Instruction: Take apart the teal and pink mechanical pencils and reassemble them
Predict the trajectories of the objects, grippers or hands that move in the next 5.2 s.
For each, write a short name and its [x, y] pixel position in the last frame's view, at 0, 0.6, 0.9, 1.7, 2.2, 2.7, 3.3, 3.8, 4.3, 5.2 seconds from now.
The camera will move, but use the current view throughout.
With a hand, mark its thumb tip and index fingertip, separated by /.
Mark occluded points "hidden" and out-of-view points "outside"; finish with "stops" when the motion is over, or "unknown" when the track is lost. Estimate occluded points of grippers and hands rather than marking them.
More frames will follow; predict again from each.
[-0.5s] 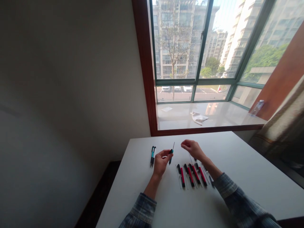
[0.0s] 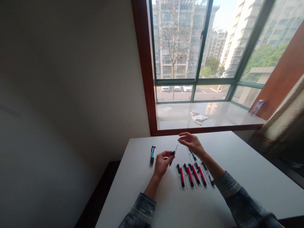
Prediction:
teal mechanical pencil: [172, 156] [173, 156] [173, 155] [166, 154] [166, 154] [171, 153] [172, 154] stops
black pencil grip section: hidden hidden hidden [185, 142] [182, 145] [178, 150] [179, 150] [178, 151] stops
left hand: [176, 155]/[175, 153] [176, 155]/[175, 153] [176, 155]/[175, 153] [169, 153]/[169, 151] [169, 153]/[170, 152] [172, 154]/[174, 152] [174, 155]/[175, 153] [173, 155]/[175, 153] [174, 155]/[175, 153] [175, 156]/[177, 154]
right hand: [179, 141]/[179, 136] [179, 142]/[179, 138] [176, 150]/[174, 144] [184, 143]/[179, 140] [182, 146]/[178, 142] [176, 152]/[173, 148] [179, 151]/[178, 149] [179, 152]/[179, 150] [179, 151]/[181, 152] [180, 150]/[186, 157]

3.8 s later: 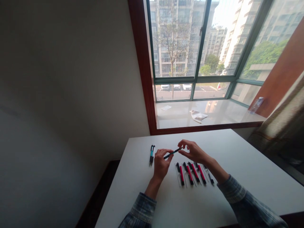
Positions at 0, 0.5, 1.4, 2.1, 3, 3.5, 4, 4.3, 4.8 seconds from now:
teal mechanical pencil: [171, 153] [171, 154] [173, 154] [175, 154] [155, 155] [155, 152] [165, 142] stops
left hand: [173, 154]/[174, 152] [173, 154]/[174, 152] [175, 155]/[176, 153] [174, 155]/[176, 152] [145, 147]/[148, 145] [148, 147]/[151, 145] [159, 147]/[161, 146] [162, 147]/[164, 145] [165, 146]/[166, 146]
right hand: [178, 151]/[179, 149] [178, 150]/[180, 151] [179, 149]/[186, 155] [181, 152]/[181, 151] [159, 168]/[157, 166] [158, 166]/[155, 164] [194, 147]/[188, 139] [193, 147]/[187, 138] [190, 144]/[186, 135]

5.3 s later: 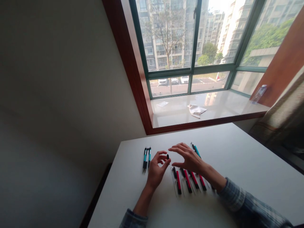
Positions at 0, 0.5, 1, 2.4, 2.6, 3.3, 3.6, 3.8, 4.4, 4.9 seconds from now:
left hand: [171, 159]/[168, 154] [169, 158]/[168, 156] [170, 160]/[170, 158] [173, 161]/[173, 159] [173, 161]/[173, 159] [173, 162]/[174, 159] [173, 162]/[174, 160] [174, 162]/[175, 160] [173, 160]/[172, 158] [164, 153]/[163, 151]
right hand: [174, 161]/[170, 151] [188, 152]/[187, 149] [186, 142]/[185, 142] [175, 159]/[174, 158] [175, 158]/[178, 161] [176, 161]/[176, 160] [176, 160]/[177, 162] [175, 161]/[177, 162] [174, 161]/[175, 162] [194, 158]/[186, 143]

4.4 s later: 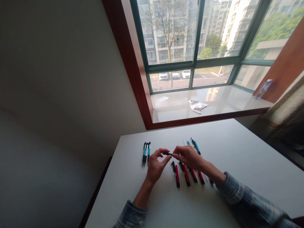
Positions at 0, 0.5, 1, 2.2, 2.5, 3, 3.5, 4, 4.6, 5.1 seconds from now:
teal mechanical pencil: [189, 144] [189, 144] [189, 144] [158, 154] [163, 154] [167, 155] [168, 157] [167, 155] [169, 157] [166, 155]
black pencil grip section: [167, 154] [162, 149] [158, 147] [165, 157] hidden hidden hidden hidden hidden hidden
left hand: [171, 156]/[170, 153] [162, 149]/[161, 147] [164, 150]/[162, 147] [164, 152]/[164, 149] [168, 154]/[167, 150] [171, 156]/[171, 152] [172, 158]/[173, 154] [171, 156]/[171, 152] [173, 157]/[173, 154] [169, 154]/[168, 151]
right hand: [172, 156]/[173, 158] [192, 153]/[185, 139] [193, 156]/[185, 141] [186, 148]/[186, 148] [182, 143]/[182, 143] [176, 151]/[172, 148] [174, 154]/[172, 151] [176, 150]/[173, 149] [174, 153]/[173, 153] [179, 146]/[177, 147]

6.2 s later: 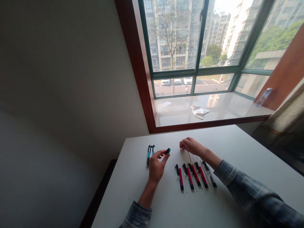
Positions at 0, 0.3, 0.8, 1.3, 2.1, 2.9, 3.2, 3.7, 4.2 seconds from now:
teal mechanical pencil: [167, 151] [168, 152] [169, 154] [168, 154] [167, 156] [164, 154] [164, 154] [171, 156] [172, 155]
thin pencil refill tube: [190, 158] [190, 158] hidden hidden [176, 142] [161, 146] [165, 144] [178, 150] [179, 149]
left hand: [169, 153]/[168, 151] [170, 154]/[169, 151] [171, 155]/[171, 152] [170, 154]/[169, 151] [170, 156]/[170, 154] [165, 154]/[165, 150] [167, 154]/[166, 151] [173, 158]/[173, 155] [174, 158]/[173, 154]
right hand: [182, 147]/[180, 150] [176, 144]/[174, 143] [172, 151]/[170, 149] [188, 151]/[190, 152] [175, 144]/[175, 143] [188, 146]/[185, 146] [187, 146]/[186, 147] [187, 143]/[188, 141] [185, 144]/[186, 141]

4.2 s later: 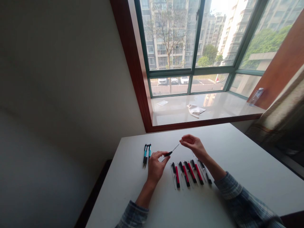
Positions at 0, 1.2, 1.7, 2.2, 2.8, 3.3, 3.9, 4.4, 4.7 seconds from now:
teal mechanical pencil: [168, 154] [163, 154] [161, 153] [163, 153] [168, 154] stops
black pencil end section: hidden hidden [182, 143] [179, 147] [175, 152] [175, 152] [176, 151] [174, 152] [174, 153]
left hand: [170, 156]/[170, 153] [165, 153]/[166, 150] [163, 152]/[166, 150] [166, 153]/[168, 151] [170, 155]/[171, 153] stops
right hand: [182, 143]/[182, 139] [186, 137]/[181, 134] [180, 145]/[180, 143] [179, 148]/[176, 147] [177, 150]/[178, 153] [178, 149]/[179, 153] [177, 152]/[176, 150] [176, 153]/[177, 153] [175, 153]/[177, 154]

